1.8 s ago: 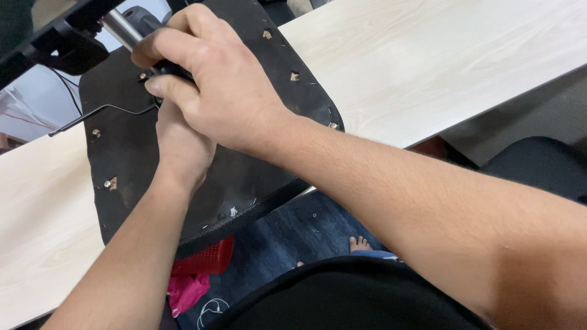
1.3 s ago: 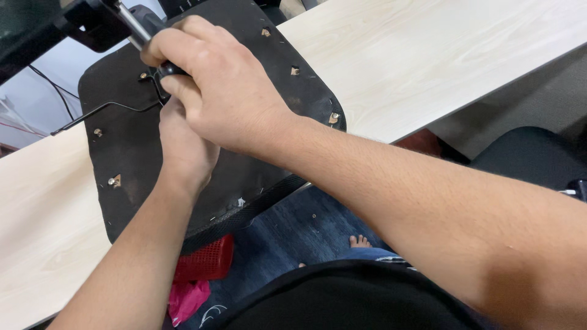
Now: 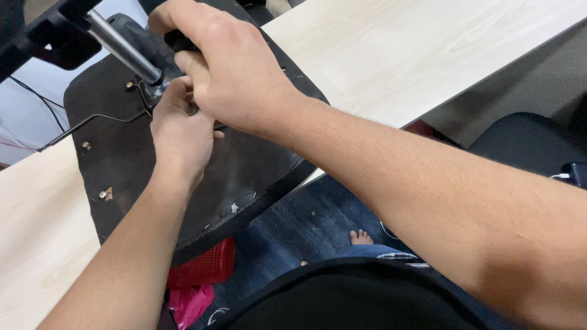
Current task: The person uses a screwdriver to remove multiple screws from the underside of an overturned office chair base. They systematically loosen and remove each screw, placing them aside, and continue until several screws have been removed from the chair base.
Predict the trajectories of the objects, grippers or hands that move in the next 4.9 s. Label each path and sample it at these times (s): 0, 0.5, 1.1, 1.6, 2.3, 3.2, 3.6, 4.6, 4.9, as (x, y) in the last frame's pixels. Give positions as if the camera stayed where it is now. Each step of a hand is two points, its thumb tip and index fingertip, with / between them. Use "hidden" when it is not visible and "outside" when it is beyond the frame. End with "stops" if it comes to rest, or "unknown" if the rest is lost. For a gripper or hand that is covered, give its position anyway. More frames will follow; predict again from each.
black-handled screwdriver: (182, 44) (194, 53) (176, 35) (187, 45) (183, 40) (188, 36) (177, 30) (181, 39) (186, 42)
left hand: (215, 97)/(211, 88) (218, 91)/(211, 87) (218, 80)/(208, 76) (222, 88)/(203, 79) (208, 101)/(208, 91) (214, 81)/(204, 76) (217, 74)/(208, 67) (216, 80)/(204, 71) (216, 87)/(200, 76)
right hand: (188, 54)/(160, 29) (176, 63)/(169, 49) (183, 42)/(146, 22) (174, 54)/(164, 37) (188, 40)/(161, 26) (180, 41)/(157, 14) (181, 39)/(159, 19) (176, 43)/(162, 20) (172, 52)/(169, 34)

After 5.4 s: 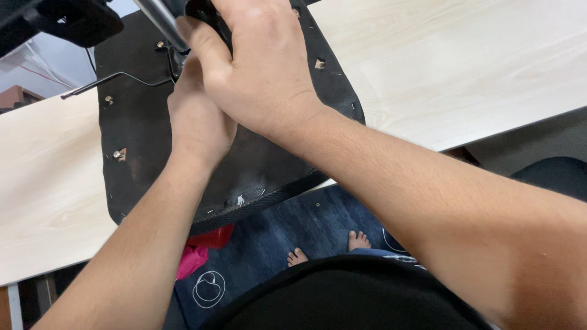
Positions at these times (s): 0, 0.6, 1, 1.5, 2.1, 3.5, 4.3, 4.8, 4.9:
black-handled screwdriver: (211, 20) (209, 15) (208, 12) (207, 7) (207, 21) (194, 37) (192, 47) hidden hidden
left hand: (236, 76)/(221, 58) (235, 79)/(225, 64) (235, 78)/(230, 63) (238, 78)/(232, 63) (240, 70)/(228, 59) (236, 64)/(220, 54) (247, 78)/(233, 70) (251, 88)/(238, 75) (262, 89)/(250, 68)
right hand: (190, 24)/(192, 20) (193, 20)/(173, 14) (200, 6)/(196, 9) (204, 9)/(199, 8) (194, 28)/(185, 9) (195, 46)/(171, 15) (190, 52)/(178, 38) (199, 64)/(195, 57) (220, 74)/(205, 72)

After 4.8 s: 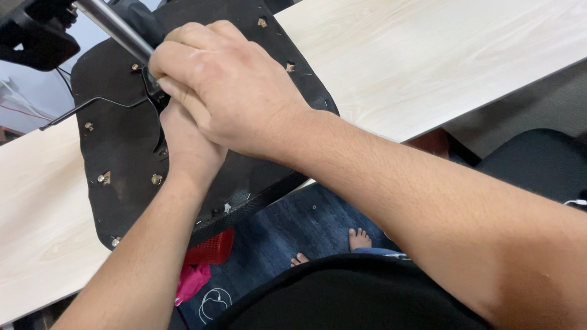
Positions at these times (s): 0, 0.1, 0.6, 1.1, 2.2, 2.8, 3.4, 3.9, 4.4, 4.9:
black-handled screwdriver: hidden hidden hidden (253, 61) (213, 48) (222, 41) (197, 29) (211, 48) (204, 24) (201, 21)
left hand: (228, 96)/(213, 86) (237, 96)/(222, 77) (218, 98)/(207, 73) (231, 122)/(227, 104) (235, 128)/(233, 115) (235, 132)/(236, 106) (240, 137)/(231, 106) (242, 139)/(232, 104) (239, 138)/(232, 112) (240, 140)/(230, 109)
right hand: (166, 79)/(162, 73) (190, 86)/(175, 86) (221, 70)/(202, 53) (252, 14)/(263, 29) (189, 63)/(197, 32) (191, 52)/(203, 24) (173, 43)/(157, 10) (193, 24)/outside (193, 26)/(166, 5) (191, 26)/(161, 6)

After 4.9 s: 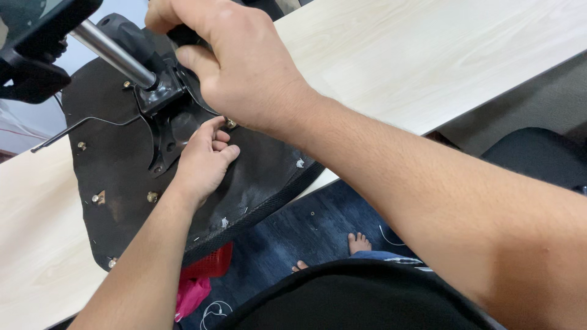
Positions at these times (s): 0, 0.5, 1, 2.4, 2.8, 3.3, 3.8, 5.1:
black-handled screwdriver: (191, 41) (184, 44) (187, 60) (173, 62) (160, 58) (156, 62) (155, 58) (160, 111)
left hand: (236, 151)/(224, 121) (224, 108)/(219, 98) (219, 107)/(216, 107) (214, 97)/(211, 95) (215, 96)/(208, 90) (212, 97)/(200, 89) (211, 95)/(197, 83) (218, 106)/(202, 111)
right hand: (182, 46)/(151, 29) (178, 53)/(150, 41) (168, 71)/(142, 35) (171, 71)/(141, 49) (161, 68)/(140, 56) (149, 69)/(129, 52) (153, 67)/(123, 51) (154, 135)/(131, 26)

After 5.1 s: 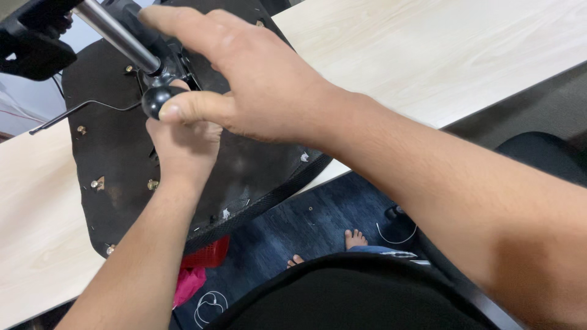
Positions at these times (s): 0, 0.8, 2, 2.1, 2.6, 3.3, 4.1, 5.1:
black-handled screwdriver: (162, 101) (179, 53) hidden hidden hidden (541, 170) hidden (438, 167)
left hand: (221, 100)/(203, 104) (241, 138)/(232, 109) (216, 166)/(214, 136) (210, 166)/(208, 139) (202, 160)/(202, 136) (191, 150)/(189, 70) (245, 193)/(235, 168) (147, 196)/(192, 174)
right hand: (157, 123)/(139, 12) (200, 111)/(173, 48) (327, 159)/(308, 137) (327, 161)/(308, 135) (329, 170)/(306, 135) (356, 177)/(321, 131) (401, 162)/(363, 100) (438, 187)/(365, 83)

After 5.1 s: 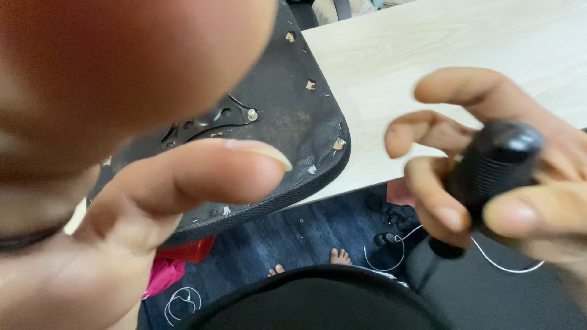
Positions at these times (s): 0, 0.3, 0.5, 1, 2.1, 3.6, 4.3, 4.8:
black-handled screwdriver: (477, 188) (346, 76) (299, 50) (261, 47) (246, 34) (234, 21) (248, 35) (300, 52)
left hand: (188, 154)/(228, 145) (202, 176)/(170, 57) (232, 135)/(230, 98) (254, 144)/(244, 101) (250, 139)/(249, 105) (254, 139)/(249, 101) (254, 133)/(248, 103) (253, 112)/(251, 104)
right hand: (472, 207)/(418, 90) (336, 62)/(334, 21) (287, 11)/(295, 23) (236, 51)/(250, 9) (228, 45)/outside (227, 6)/outside (239, 10)/(239, 4) (309, 11)/(310, 1)

